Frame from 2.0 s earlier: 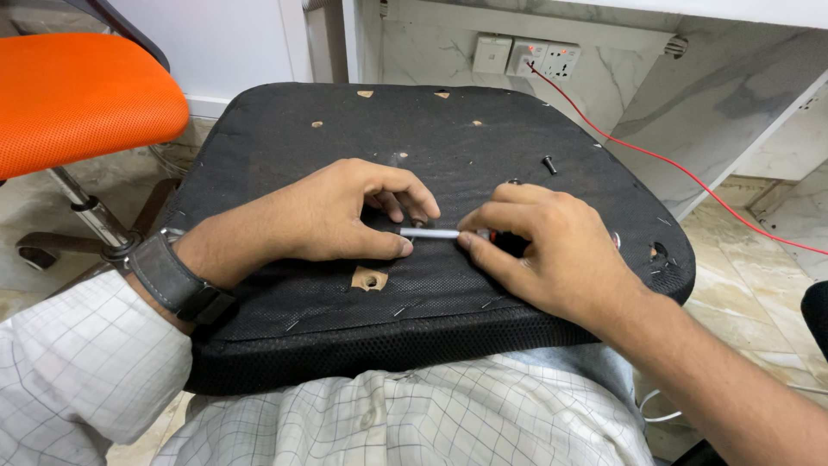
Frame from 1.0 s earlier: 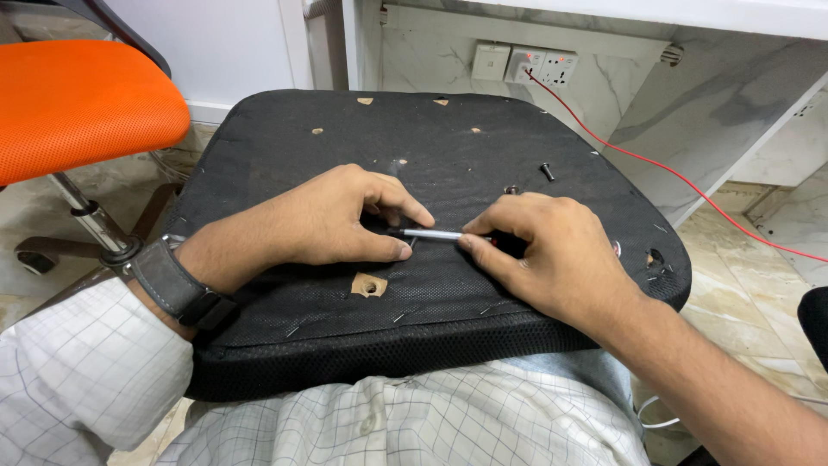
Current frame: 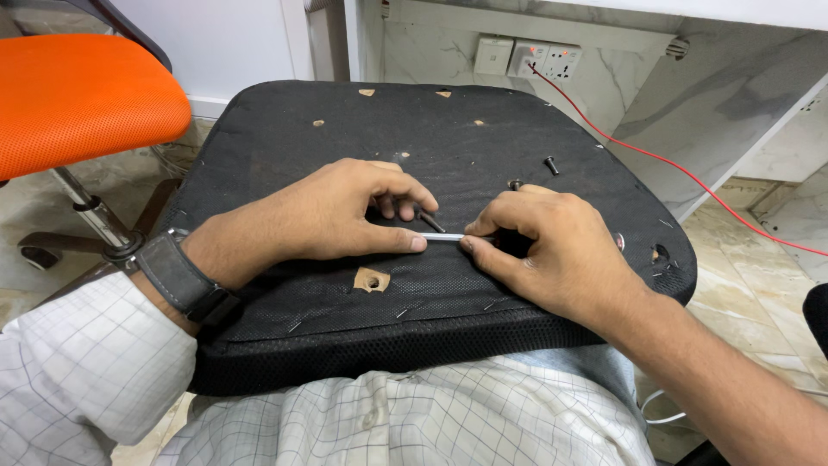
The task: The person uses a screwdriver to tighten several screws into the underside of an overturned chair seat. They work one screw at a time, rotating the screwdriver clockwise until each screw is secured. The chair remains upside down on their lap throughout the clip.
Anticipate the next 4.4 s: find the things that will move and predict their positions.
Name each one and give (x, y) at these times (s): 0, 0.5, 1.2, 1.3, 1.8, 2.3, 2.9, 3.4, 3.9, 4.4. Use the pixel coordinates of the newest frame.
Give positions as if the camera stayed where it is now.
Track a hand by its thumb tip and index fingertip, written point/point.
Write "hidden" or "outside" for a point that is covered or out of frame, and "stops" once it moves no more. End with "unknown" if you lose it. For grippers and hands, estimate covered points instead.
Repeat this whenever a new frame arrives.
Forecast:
screwdriver with black and red handle: (494, 239) (502, 230) (498, 232) (499, 234) (507, 222) (504, 226) (496, 240) stops
black bolt: (430, 221) (424, 231) (436, 240) (435, 240) (421, 228) (430, 234) (435, 231) (424, 226) (419, 233) (416, 234)
left hand: (422, 248)/(429, 215) (409, 208)/(419, 213) (422, 250)/(428, 226) (422, 241)/(428, 230) (397, 230)/(415, 212) (427, 231)/(414, 217) (448, 271)/(441, 242) (443, 267)/(428, 243) (426, 264)/(427, 233) (425, 259)/(429, 229)
right hand: (469, 247)/(478, 237) (472, 236)/(480, 230) (471, 242)/(481, 236) (471, 243)/(480, 237) (477, 229)/(491, 221) (477, 234)/(490, 228) (472, 249)/(481, 238) (466, 250)/(475, 237) (468, 244)/(476, 237) (465, 242)/(481, 238)

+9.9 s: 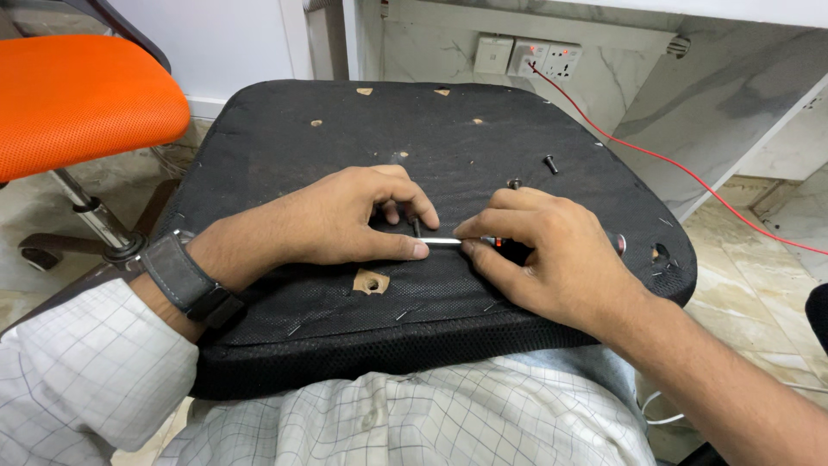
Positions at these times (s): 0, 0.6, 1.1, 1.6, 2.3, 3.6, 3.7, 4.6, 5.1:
screwdriver with black and red handle: (495, 242) (500, 232) (498, 238) (498, 235) (490, 236) (559, 173) (561, 172) (458, 259) (465, 248)
black bolt: (417, 228) (419, 228) (419, 225) (428, 239) (427, 240) (376, 251) (378, 251) (389, 263) (393, 259)
left hand: (423, 258)/(429, 232) (422, 249)/(429, 230) (420, 248)/(427, 230) (422, 264)/(434, 239) (417, 232)/(426, 206) (376, 274)/(385, 247) (384, 286)/(389, 249) (398, 273)/(413, 258) (393, 280)/(408, 255)
right hand: (476, 254)/(465, 239) (478, 240)/(467, 227) (478, 248)/(469, 235) (477, 246)/(472, 233) (469, 247)/(472, 237) (545, 188)/(560, 185) (549, 189)/(561, 187) (451, 279)/(443, 259) (451, 261)/(442, 242)

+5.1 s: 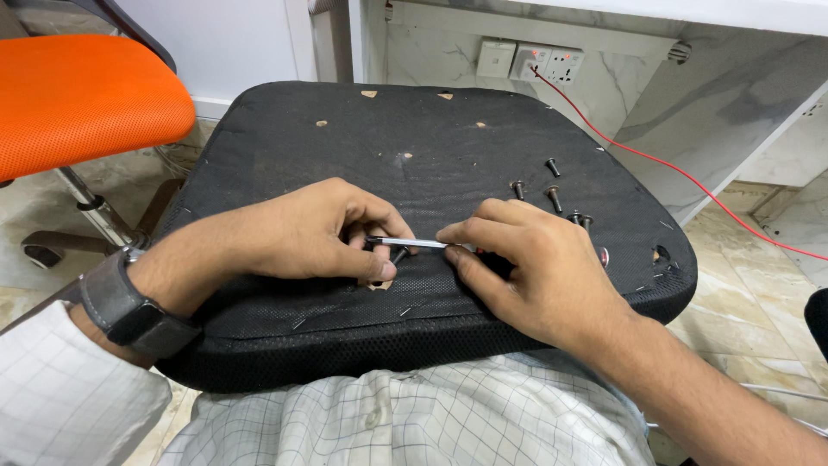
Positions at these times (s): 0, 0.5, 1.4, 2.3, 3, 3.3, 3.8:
screwdriver with black and red handle: (468, 247) (474, 253) (479, 248) (478, 248) (481, 246) (481, 248) (485, 239)
black bolt: (397, 258) (404, 255) (398, 239) (402, 238) (405, 244) (401, 238) (404, 245)
left hand: (396, 278)/(412, 254) (404, 277)/(409, 255) (403, 264)/(417, 246) (410, 260)/(420, 238) (405, 261)/(418, 240) stops
right hand: (455, 260)/(446, 241) (458, 263)/(452, 249) (459, 259)/(462, 251) (473, 255)/(482, 247) (465, 255)/(457, 240) (463, 257)/(455, 244) (468, 254)/(461, 240)

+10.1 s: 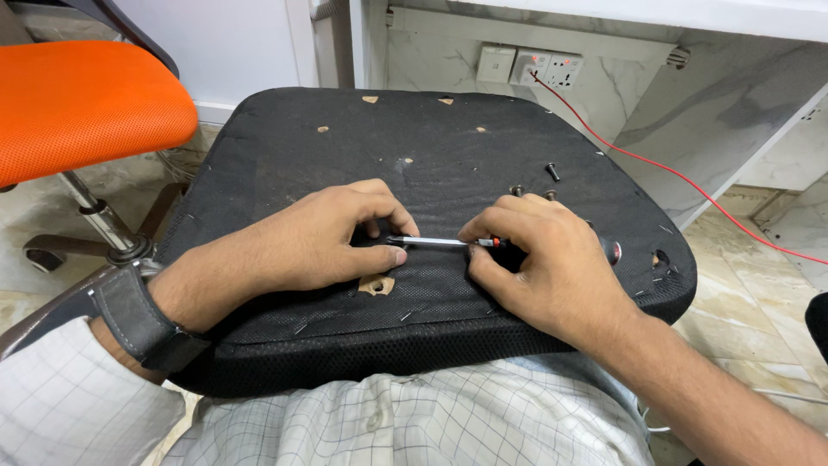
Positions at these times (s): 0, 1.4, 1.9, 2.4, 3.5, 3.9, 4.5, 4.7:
screwdriver with black and red handle: (492, 242) (491, 242) (491, 239) (490, 247) (492, 244) (492, 243) (611, 146) (599, 133)
black bolt: (405, 245) (406, 238) (406, 245) (410, 243) (408, 245) (409, 239) (432, 209) (439, 200)
left hand: (404, 264)/(410, 239) (403, 263)/(413, 238) (406, 263)/(412, 237) (403, 265)/(413, 238) (403, 262)/(414, 237) (404, 263)/(413, 233) (422, 234)/(413, 228) (436, 201)/(425, 199)
right hand: (477, 256)/(471, 243) (477, 255)/(473, 242) (475, 252)/(471, 243) (473, 261)/(469, 249) (472, 256)/(474, 247) (469, 254)/(480, 240) (563, 144)/(572, 150) (563, 139)/(567, 146)

